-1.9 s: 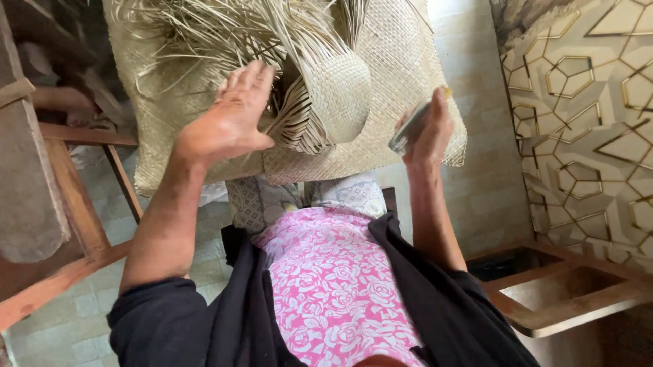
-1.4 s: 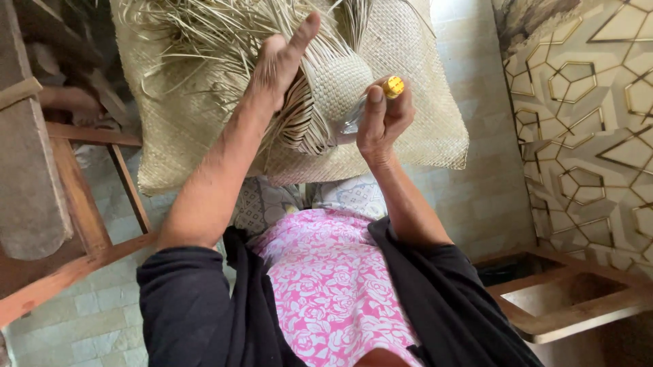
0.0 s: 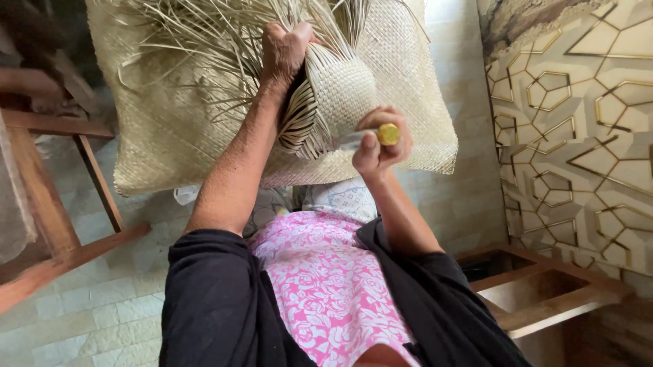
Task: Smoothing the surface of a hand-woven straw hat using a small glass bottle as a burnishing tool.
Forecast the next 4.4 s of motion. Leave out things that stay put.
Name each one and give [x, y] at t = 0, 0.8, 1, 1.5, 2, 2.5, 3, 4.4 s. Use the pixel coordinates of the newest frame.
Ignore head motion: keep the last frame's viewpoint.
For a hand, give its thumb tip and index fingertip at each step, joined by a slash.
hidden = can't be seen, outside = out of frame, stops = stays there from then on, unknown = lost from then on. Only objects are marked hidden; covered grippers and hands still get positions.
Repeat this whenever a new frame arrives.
small glass bottle with gold cap: [361, 139] [341, 78] [354, 149] [358, 144] [365, 141] [363, 139] [366, 127] [340, 64]
partly woven straw hat: [332, 100] [319, 100] [328, 100] [329, 100] [329, 102] [326, 102] [327, 100] [315, 107]
right hand: [368, 133]/[366, 129] [348, 69]/[347, 67] [363, 146]/[360, 133] [370, 139]/[363, 127] [377, 131]/[366, 122] [375, 122]/[361, 119] [359, 122]/[372, 106] [360, 36]/[347, 49]

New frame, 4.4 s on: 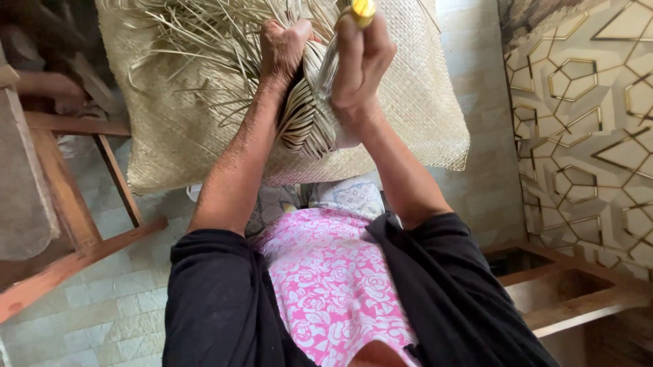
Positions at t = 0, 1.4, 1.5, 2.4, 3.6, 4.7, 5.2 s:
small glass bottle with gold cap: [333, 59] [362, 120] [338, 84] [376, 120] [367, 92] [373, 77] [382, 78]
partly woven straw hat: [317, 102] [328, 96] [319, 95] [331, 96] [328, 97] stops
left hand: [304, 32]/[292, 44] [305, 29]/[301, 43] [304, 27]/[297, 43] [309, 32]/[301, 45] [307, 30]/[303, 43] stops
right hand: [352, 30]/[340, 43] [367, 110]/[360, 106] [353, 62]/[345, 69] [391, 100]/[377, 95] [382, 65]/[372, 65] [387, 39]/[375, 50] [400, 37]/[385, 46]

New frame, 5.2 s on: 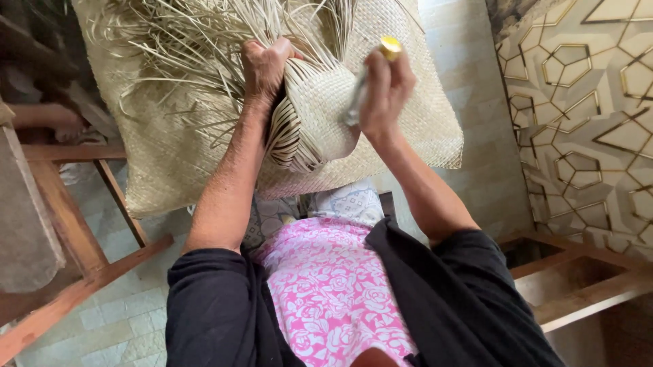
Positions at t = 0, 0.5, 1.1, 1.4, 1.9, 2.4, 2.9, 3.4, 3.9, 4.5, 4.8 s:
small glass bottle with gold cap: [362, 92] [355, 121] [335, 123] [329, 92] [317, 94] [311, 87] [306, 62] [297, 66] [306, 84] [309, 64] [350, 141]
partly woven straw hat: [314, 112] [317, 109] [313, 108] [308, 108] [302, 110] [299, 110] [302, 111] [300, 112] [299, 113] [304, 111] [319, 105]
right hand: [375, 51]/[362, 60] [362, 96]/[354, 98] [345, 103]/[338, 101] [342, 63]/[330, 68] [332, 69]/[329, 64] [323, 60]/[317, 64] [319, 31]/[311, 46] [312, 25]/[307, 43] [320, 50]/[314, 69] [322, 30]/[313, 46] [359, 131]/[351, 118]

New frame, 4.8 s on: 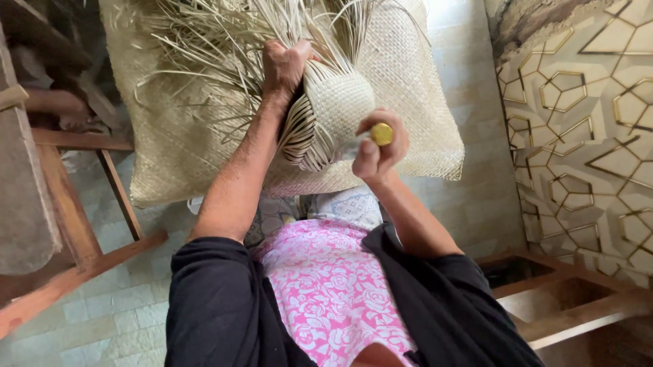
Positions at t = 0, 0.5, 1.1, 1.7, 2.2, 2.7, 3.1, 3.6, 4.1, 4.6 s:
small glass bottle with gold cap: [359, 144] [364, 135] [350, 141] [345, 127] [357, 129] [375, 130] [365, 96] [349, 63] [342, 55] [342, 49]
right hand: [369, 135]/[361, 123] [377, 117]/[372, 118] [359, 130]/[354, 124] [355, 103]/[351, 106] [372, 104]/[362, 99] [389, 111]/[377, 109] [380, 62]/[365, 69] [365, 21]/[357, 41] [364, 11]/[356, 35] [361, 5]/[354, 29]

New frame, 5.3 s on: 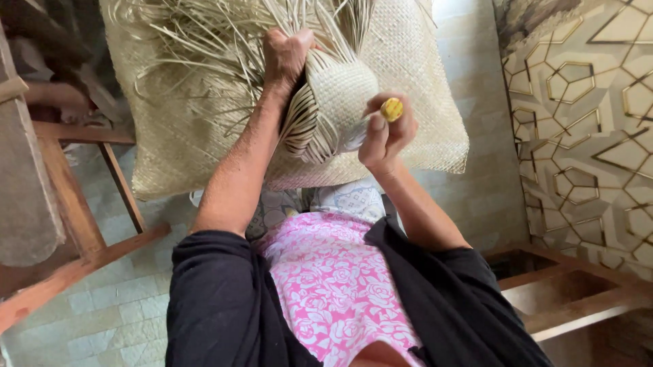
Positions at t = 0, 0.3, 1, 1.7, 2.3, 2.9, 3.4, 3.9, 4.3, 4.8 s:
small glass bottle with gold cap: [365, 124] [326, 50] [364, 119] [367, 110] [340, 53] [209, 115] [215, 108] [224, 98] stops
partly woven straw hat: [331, 104] [321, 108] [328, 106] [328, 108] [329, 113] [329, 113] [340, 102] [354, 99] [351, 101] [343, 101]
left hand: [308, 43]/[305, 56] [306, 41]/[295, 54] [307, 43]/[301, 55] [308, 42]/[302, 56] [279, 46]/[282, 38] [205, 117]/[203, 134] [241, 84]/[242, 85] [332, 91]/[307, 56] [322, 74]/[312, 65] [321, 58]/[294, 76]
right hand: [380, 107]/[368, 102] [347, 6]/[339, 26] [372, 87]/[364, 87] [378, 81]/[366, 83] [373, 13]/outside [387, 72]/[384, 64] [373, 107]/[369, 125] [373, 109]/[366, 116] [373, 114]/[374, 94] [348, 106]/[343, 88]

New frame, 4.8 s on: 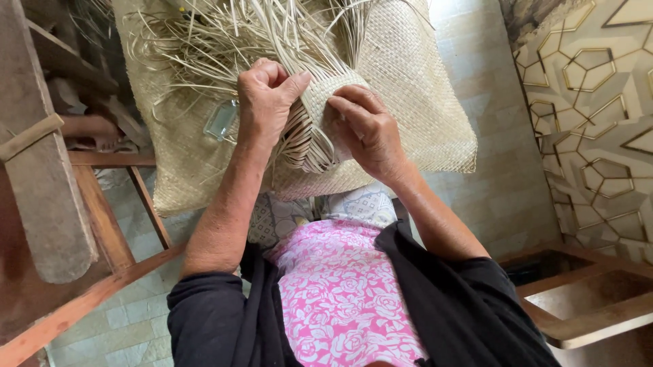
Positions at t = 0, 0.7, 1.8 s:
partly woven straw hat: [324, 114] [325, 99] [332, 115]
left hand: [309, 74]/[284, 93] [344, 134]/[348, 128] [291, 166]/[299, 155]
right hand: [336, 117]/[330, 101] [337, 114]/[330, 104] [379, 123]/[315, 158]

